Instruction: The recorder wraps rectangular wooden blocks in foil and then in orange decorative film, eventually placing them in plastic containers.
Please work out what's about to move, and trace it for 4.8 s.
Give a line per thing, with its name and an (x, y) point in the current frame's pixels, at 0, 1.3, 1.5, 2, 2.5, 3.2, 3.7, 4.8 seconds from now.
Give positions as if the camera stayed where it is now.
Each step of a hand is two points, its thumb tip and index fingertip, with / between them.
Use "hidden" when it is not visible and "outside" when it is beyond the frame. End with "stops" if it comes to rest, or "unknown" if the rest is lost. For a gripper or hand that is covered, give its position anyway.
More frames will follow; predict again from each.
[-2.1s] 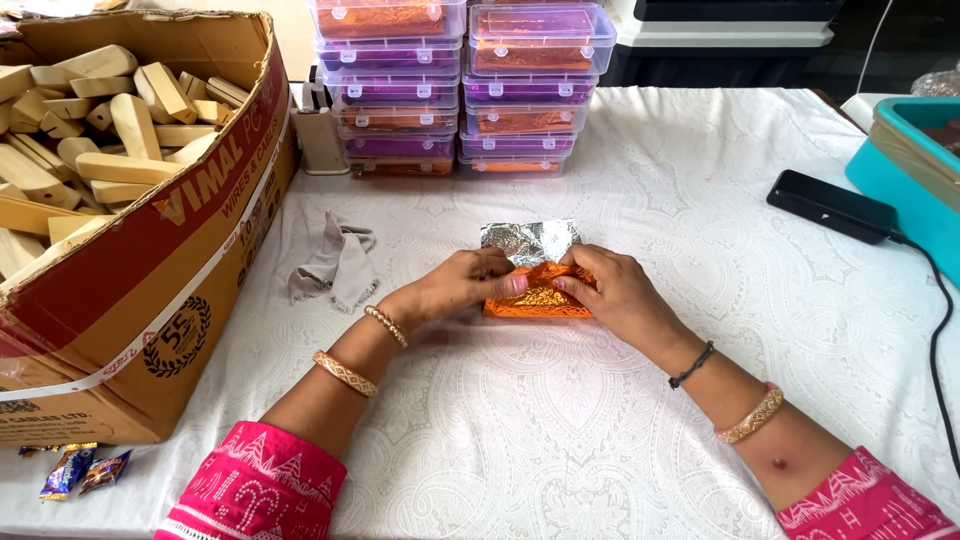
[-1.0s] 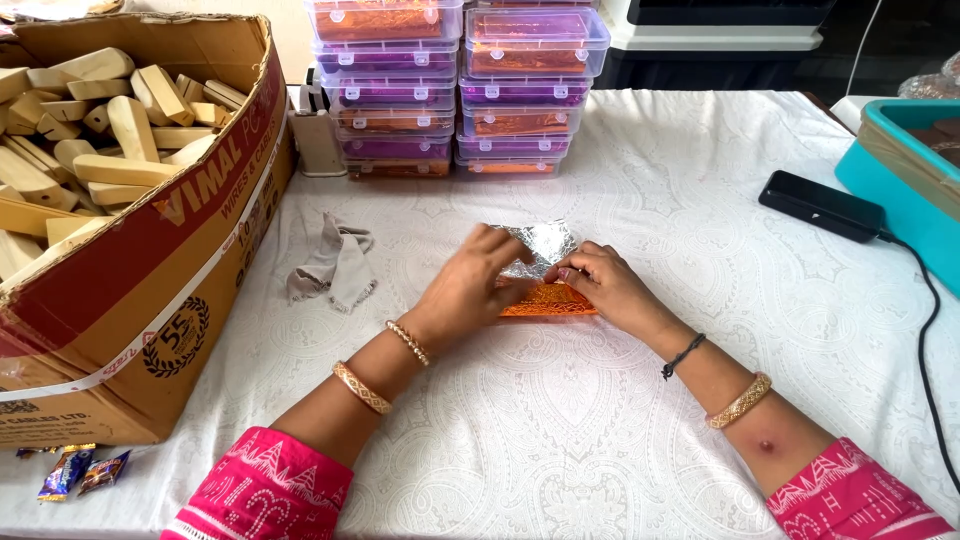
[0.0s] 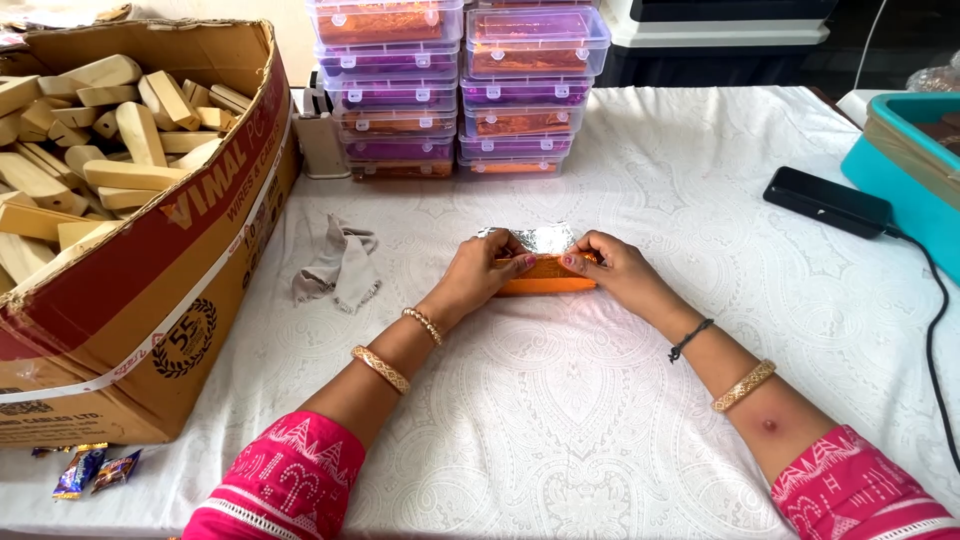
orange foil-wrapped block bundle: (543, 272) (544, 274) (547, 275) (546, 270) (551, 258) (568, 225) stops
white wiping cloth: (339, 267) (339, 267) (339, 267) (339, 267) (339, 267) (339, 267) (339, 267) (545, 337)
left hand: (536, 263)/(522, 260) (530, 261)/(522, 258) (529, 263)/(523, 261) (518, 288)/(522, 252) (519, 271)/(529, 236) (541, 219)/(539, 205) (520, 218)/(509, 202) (190, 108)/(192, 107)
right hand: (563, 262)/(568, 265) (563, 259)/(566, 257) (563, 296)/(564, 263) (564, 296)/(558, 261) (572, 253)/(571, 245) (650, 203)/(644, 207) (633, 216)/(628, 220) (546, 318)/(531, 305)

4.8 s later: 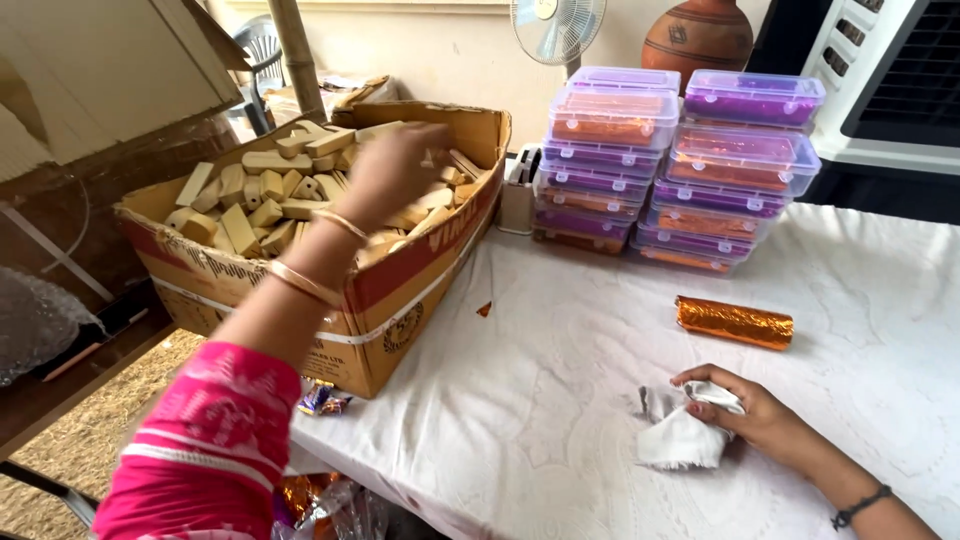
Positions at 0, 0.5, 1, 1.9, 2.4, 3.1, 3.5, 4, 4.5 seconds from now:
white wiping cloth: (684, 426) (692, 434) (679, 431) (668, 411) (670, 419) (669, 418) (760, 452) (695, 370) (657, 370)
pale wooden block: hidden hidden hidden hidden hidden (554, 108) (696, 360) (691, 360) (685, 360)
pale wooden block: hidden hidden hidden hidden hidden (497, 126) (630, 334) (611, 335) (611, 335)
left hand: (446, 165)/(446, 165) (339, 163)/(331, 162) (351, 210)/(338, 193) (335, 212)/(322, 202) (333, 196)/(332, 194) (502, 185)/(524, 161) (619, 384)/(645, 376) (658, 390)/(685, 378) (671, 381)/(662, 347)
right hand: (692, 407)/(675, 389) (693, 409)/(688, 401) (684, 406)/(685, 402) (677, 390)/(665, 379) (678, 396)/(662, 385) (679, 400)/(665, 387) (721, 397)/(721, 405) (661, 405)/(680, 343) (664, 397)/(663, 350)

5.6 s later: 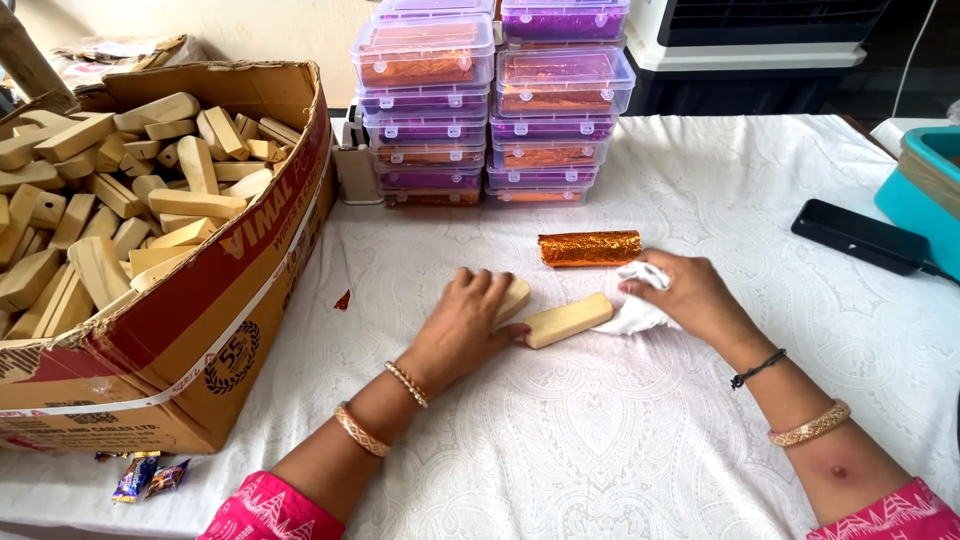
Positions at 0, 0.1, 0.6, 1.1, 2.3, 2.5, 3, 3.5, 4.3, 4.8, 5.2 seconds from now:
white wiping cloth: (641, 297) (645, 290) (567, 278) (582, 304) (645, 329) (650, 332) (643, 333) (559, 290) (605, 320) (584, 296) (639, 288)
pale wooden block: (509, 299) (504, 302) (536, 329) (544, 308) (574, 305) (577, 316) (573, 305) (598, 284) (561, 312) (552, 317) (578, 309)
left hand: (525, 340)/(517, 288) (511, 333)/(495, 288) (552, 339)/(546, 314) (553, 324)/(537, 282) (540, 303)/(536, 306) (568, 329)/(551, 311) (561, 335)/(547, 286) (556, 338)/(540, 279) (556, 343)/(549, 281) (564, 352)/(551, 285) (565, 349)/(547, 281)
right hand: (621, 290)/(629, 276) (631, 269)/(642, 264) (553, 353)/(544, 305) (588, 303)/(577, 265) (602, 292)/(620, 309) (602, 295)/(627, 309) (607, 291)/(611, 295) (568, 323)/(556, 278) (597, 351)/(570, 300) (580, 319)/(573, 260) (635, 297)/(647, 279)

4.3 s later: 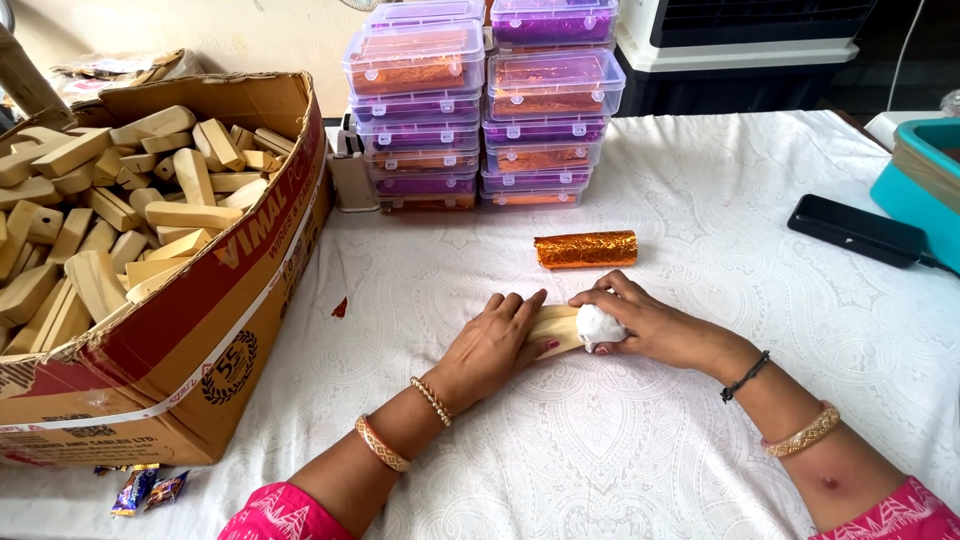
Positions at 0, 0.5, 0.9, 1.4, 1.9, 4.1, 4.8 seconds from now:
white wiping cloth: (598, 326) (577, 303) (633, 291) (665, 239) (582, 338) (347, 331) (347, 331)
pale wooden block: (558, 339) (565, 343) (576, 335) (593, 322) (609, 310) stops
pale wooden block: (557, 318) (548, 323) (573, 314) (588, 302) (599, 296) stops
left hand: (551, 350)/(543, 288) (560, 358)/(545, 292) (560, 356)/(540, 288) (571, 346)/(558, 298) (562, 367)/(587, 335) outside outside
right hand: (592, 356)/(565, 306) (575, 325)/(566, 266) (629, 301)/(641, 282) (667, 239)/(662, 258) (573, 371)/(569, 349) unknown

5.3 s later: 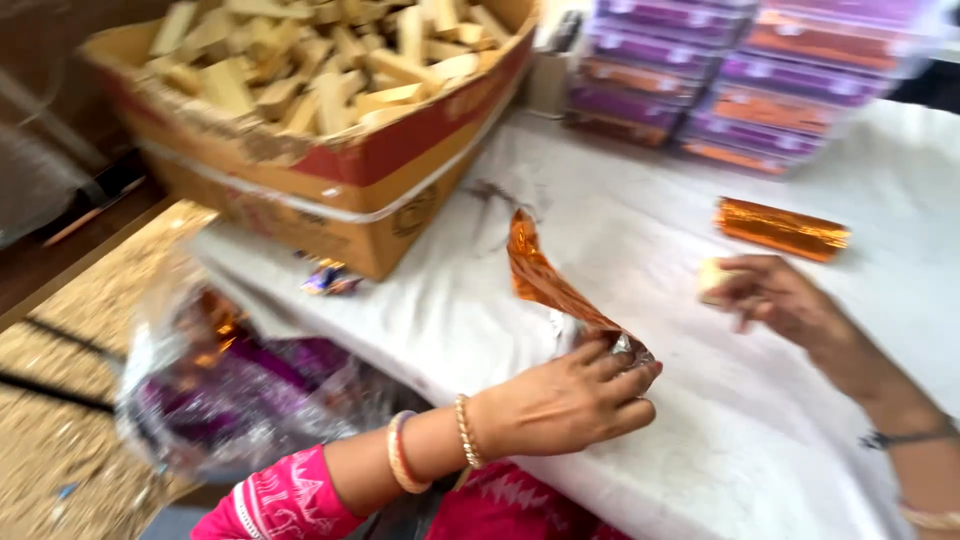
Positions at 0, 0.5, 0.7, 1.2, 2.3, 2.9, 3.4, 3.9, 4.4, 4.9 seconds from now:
pale wooden block: (714, 288) (764, 300) (783, 305) (800, 305) (730, 314) (746, 318) (735, 318) (737, 321) (739, 323) (729, 336)
pale wooden block: (715, 270) (869, 270) (869, 270) (862, 285) (768, 281) (784, 293) (760, 294) (754, 299) (749, 305) hidden
orange and silver foil sheet: (558, 293) (692, 305) (691, 309) (710, 309) (727, 338) (725, 362) (722, 358) (720, 358) (723, 369) (725, 367)
left hand: (621, 419)/(625, 400) (745, 455)/(723, 443) (730, 457)/(707, 445) (763, 441)/(776, 437) (808, 469)/(804, 439) (709, 328)/(743, 282) (717, 244)/(701, 213) (700, 243)/(710, 206) (707, 271)/(719, 281) (707, 319)/(703, 305)
right hand: (770, 303)/(725, 268) (740, 311)/(727, 287) (784, 285)/(784, 261) (770, 313)/(777, 258) (737, 338)/(750, 293) (754, 351)/(769, 308) (752, 354)/(769, 311) (758, 336)/(773, 302) (781, 307)/(786, 292) (777, 358)/(790, 327)

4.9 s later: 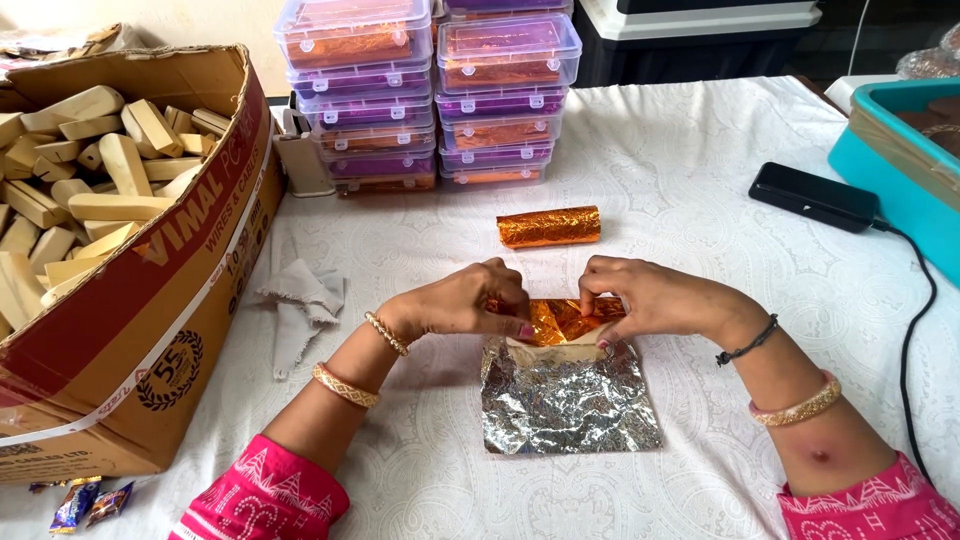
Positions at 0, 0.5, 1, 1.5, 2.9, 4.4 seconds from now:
pale wooden block: (558, 343) (569, 340) (565, 322) (565, 330) (569, 318) (553, 316)
orange and silver foil sheet: (567, 372) (573, 370) (557, 356) (556, 354) (566, 347) (567, 342)
left hand: (528, 342)/(522, 328) (538, 350)/(553, 311) (534, 331)/(548, 314) (532, 331)/(548, 316) (535, 320)/(548, 301) (520, 307)/(522, 292)
right hand: (595, 349)/(593, 317) (588, 340)/(605, 313) (583, 331)/(605, 309) (618, 304)/(602, 277) (609, 287)/(606, 280) (577, 316)/(584, 296)

